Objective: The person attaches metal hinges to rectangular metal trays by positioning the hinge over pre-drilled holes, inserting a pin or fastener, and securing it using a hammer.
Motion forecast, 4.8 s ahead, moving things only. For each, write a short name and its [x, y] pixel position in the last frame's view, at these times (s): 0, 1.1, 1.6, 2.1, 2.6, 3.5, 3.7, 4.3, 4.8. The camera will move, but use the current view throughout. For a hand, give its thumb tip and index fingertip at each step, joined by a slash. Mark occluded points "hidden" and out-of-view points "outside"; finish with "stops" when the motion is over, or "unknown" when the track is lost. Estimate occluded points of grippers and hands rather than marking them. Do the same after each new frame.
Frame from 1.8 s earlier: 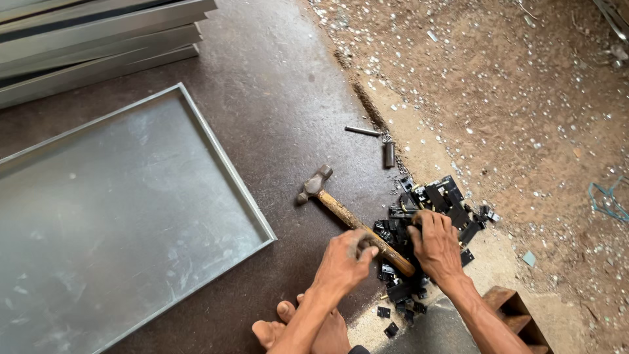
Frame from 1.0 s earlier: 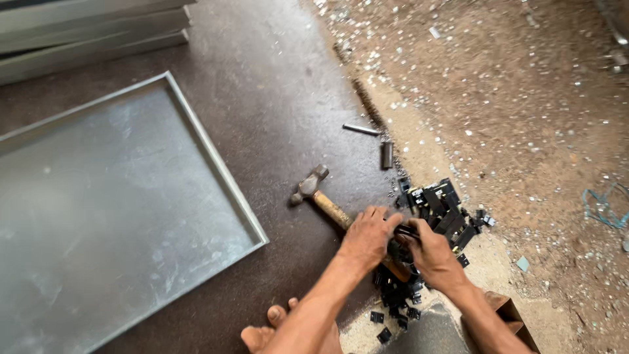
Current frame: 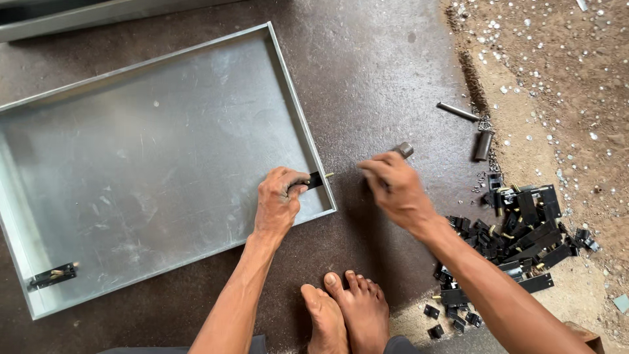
ball-peen hammer with wooden handle: [403, 162] [403, 162] [413, 207] [369, 202] [393, 205] [422, 235] [415, 226] [382, 201] [414, 220]
black latch hinge with brass pin: [311, 181] [321, 173] [325, 179] [322, 177] [327, 176] [326, 169] stops
thin steel punch rod: [458, 111] [458, 111] [458, 111] [458, 111] [458, 111] [314, 132] [324, 157] [330, 162] [315, 147]
left hand: [304, 187]/[306, 174] [318, 183]/[316, 175] [324, 181]/[312, 179] [323, 182]/[317, 176] [322, 186]/[319, 178] [332, 145]/[329, 124] [330, 161]/[334, 153] [330, 167]/[332, 154] [321, 152]/[321, 153]
right hand: [368, 172]/[364, 163] [344, 188]/[350, 178] [430, 251]/[433, 245] [388, 236]/[391, 248] [411, 244]/[408, 261] [444, 279]/[442, 297] [433, 273]/[437, 299] [417, 242]/[422, 259] [428, 272]/[437, 289]

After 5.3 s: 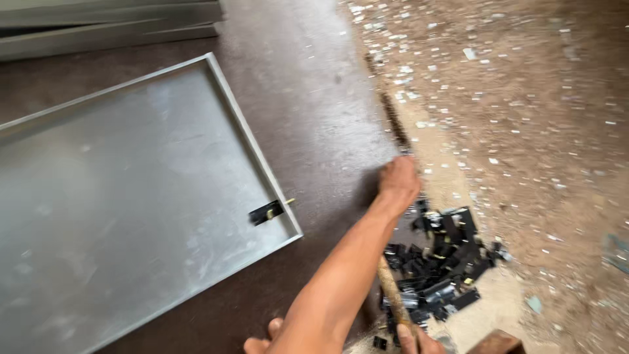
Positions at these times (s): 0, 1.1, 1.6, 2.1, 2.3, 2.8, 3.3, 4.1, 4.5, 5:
ball-peen hammer with wooden handle: [392, 293] [327, 225] [330, 238] [392, 256] [392, 256] [392, 256] [392, 256] [354, 243] [308, 257] [318, 253]
plain rectangular metal tray: [113, 206] [113, 206] [113, 206] [113, 206] [113, 206] [75, 235] [50, 237] [76, 233] [70, 243] [70, 243]
black latch hinge with brass pin: [266, 212] [266, 212] [266, 212] [266, 212] [266, 212] [266, 212] [246, 169] [238, 224] stops
thick dark steel cylinder: hidden [271, 192] [268, 194] [375, 316] [375, 316] [375, 316] [375, 316] [375, 316] hidden hidden
left hand: [422, 175]/[413, 179] [257, 198]/[267, 183] [253, 206]/[264, 187] [267, 218]/[262, 216] [288, 253]/[253, 217] [252, 273]/[238, 265] [235, 239]/[215, 241] [259, 257]/[254, 253] [258, 258]/[256, 256] [264, 258]/[260, 257]
right hand: [408, 324]/[407, 322] [351, 278]/[356, 283] [351, 284]/[359, 291] [414, 225]/[419, 225] [412, 156]/[419, 145] [368, 226]/[375, 216] [259, 226]/[262, 218] [378, 293]/[381, 298] [337, 298]/[342, 306] [347, 302]/[357, 321]

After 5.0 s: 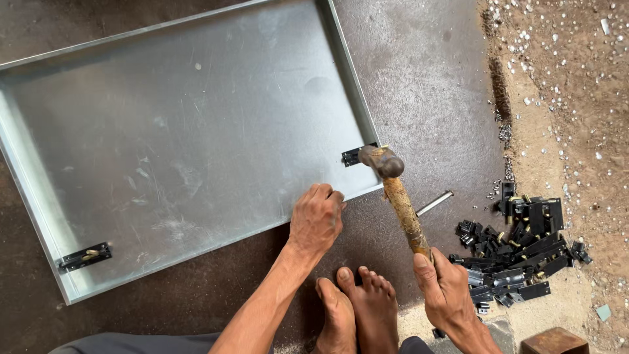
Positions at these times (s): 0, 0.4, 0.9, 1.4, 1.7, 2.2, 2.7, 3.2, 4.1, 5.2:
ball-peen hammer with wooden handle: [403, 208] [395, 213] [400, 211] [429, 183] [389, 219] [423, 175] [419, 178] stops
plain rectangular metal tray: [192, 140] [192, 140] [192, 140] [192, 140] [192, 140] [192, 140] [206, 69] outside hidden outside
black latch hinge with brass pin: [358, 155] [358, 155] [358, 155] [358, 155] [358, 155] [358, 155] [141, 149] hidden hidden hidden
left hand: [343, 203]/[339, 201] [341, 204]/[338, 202] [345, 153]/[330, 147] [342, 152]/[329, 138] [340, 143]/[329, 129] [349, 154]/[326, 144] [299, 74]/[248, 75] outside unknown
right hand: [421, 260]/[423, 281] [413, 260]/[420, 284] [417, 255]/[418, 276] [385, 263]/[389, 261] [363, 269]/[369, 256] [436, 215]/[446, 226] [325, 199]/[338, 170] [264, 225]/[283, 201] unknown

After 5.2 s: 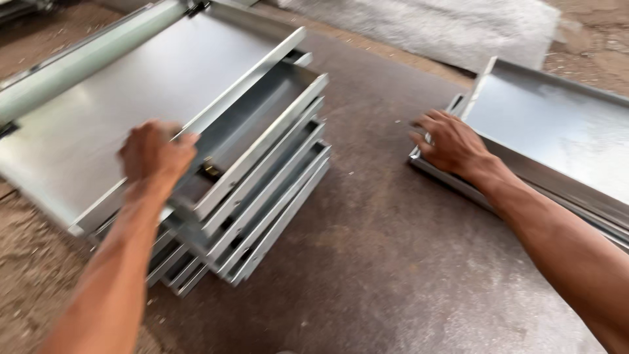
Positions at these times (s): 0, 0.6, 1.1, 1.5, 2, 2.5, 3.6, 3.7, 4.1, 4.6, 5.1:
plain rectangular metal tray: [138, 103] [345, 62] hidden hidden hidden hidden hidden hidden hidden hidden hidden
rectangular metal tray with white stain: [565, 133] [581, 181] [470, 309] [467, 326] [477, 346] stops
left hand: [190, 139]/[180, 147] [509, 251]/[526, 225] outside outside outside outside outside outside outside outside outside
right hand: [412, 137]/[417, 125] [598, 242]/[583, 227] outside outside outside outside outside outside outside outside outside

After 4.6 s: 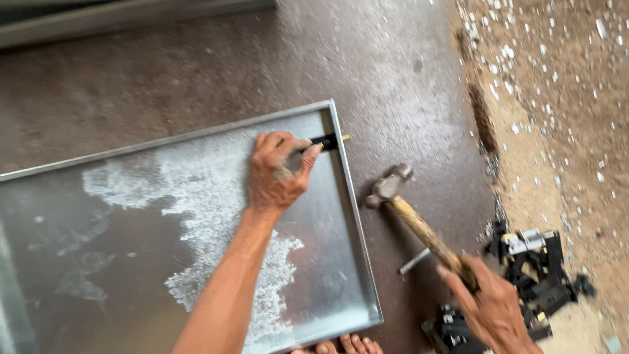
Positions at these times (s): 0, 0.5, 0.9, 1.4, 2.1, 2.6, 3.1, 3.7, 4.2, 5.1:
ball-peen hammer with wooden handle: [425, 233] [382, 184] [366, 167] [356, 92] [393, 110] [484, 181] [489, 171] [387, 187] [445, 223] [435, 231]
thin steel punch rod: [414, 262] [414, 262] [414, 262] [414, 262] [414, 262] [332, 151] [321, 137] [331, 161] [443, 248] [443, 248]
thick dark steel cylinder: [434, 336] [434, 336] [434, 336] [434, 336] [434, 336] [434, 336] [434, 336] hidden hidden [332, 127]
left hand: [316, 148]/[306, 142] [318, 158]/[305, 154] [312, 156]/[303, 155] [311, 154]/[302, 145] [330, 187]/[333, 182] [346, 159]/[350, 157] [323, 135]/[326, 121] [321, 142]/[330, 128] [415, 300]/[436, 292] [323, 126]/[325, 106]
right hand: [446, 268]/[464, 251] [399, 225]/[401, 242] [390, 212]/[397, 234] [330, 167]/[349, 161] [395, 172]/[395, 184] [489, 244]/[486, 261] [488, 255]/[468, 262] [436, 244]/[441, 260] [471, 262]/[478, 288] [461, 281]/[458, 308]

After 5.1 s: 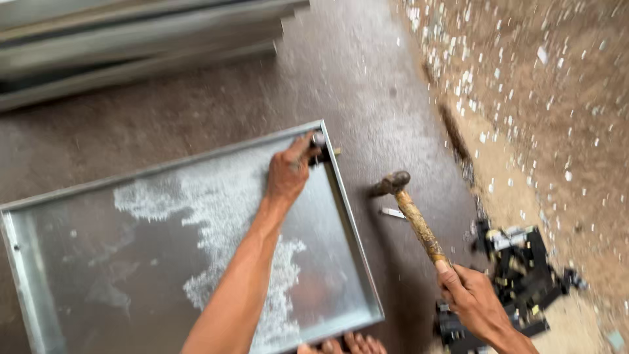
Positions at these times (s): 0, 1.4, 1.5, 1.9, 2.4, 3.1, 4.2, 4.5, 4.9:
ball-peen hammer with wooden handle: [419, 226] [421, 190] [421, 190] [421, 190] [421, 190] [411, 170] [355, 196] [362, 193] [357, 197]
rectangular metal tray with white stain: [192, 256] [192, 256] [192, 256] [192, 256] [186, 276] [204, 272] [199, 257] stops
black latch hinge with brass pin: [321, 156] [321, 156] [321, 156] [321, 156] [305, 149] stops
thick dark steel cylinder: [316, 144] [389, 187] stops
left hand: [312, 146]/[312, 130] [340, 179]/[339, 168] [322, 177]/[315, 152] [294, 201]/[284, 204] outside/[268, 350] outside [310, 155]/[287, 119] [310, 158]/[283, 124] [307, 153]/[282, 127]
right hand: [445, 266]/[448, 293] [464, 214]/[468, 206] [467, 228]/[473, 214] [479, 222]/[483, 219] [402, 243]/[400, 230] [410, 193]/[421, 176] [377, 237]/[380, 250] [382, 234]/[385, 256] [379, 236]/[382, 256]

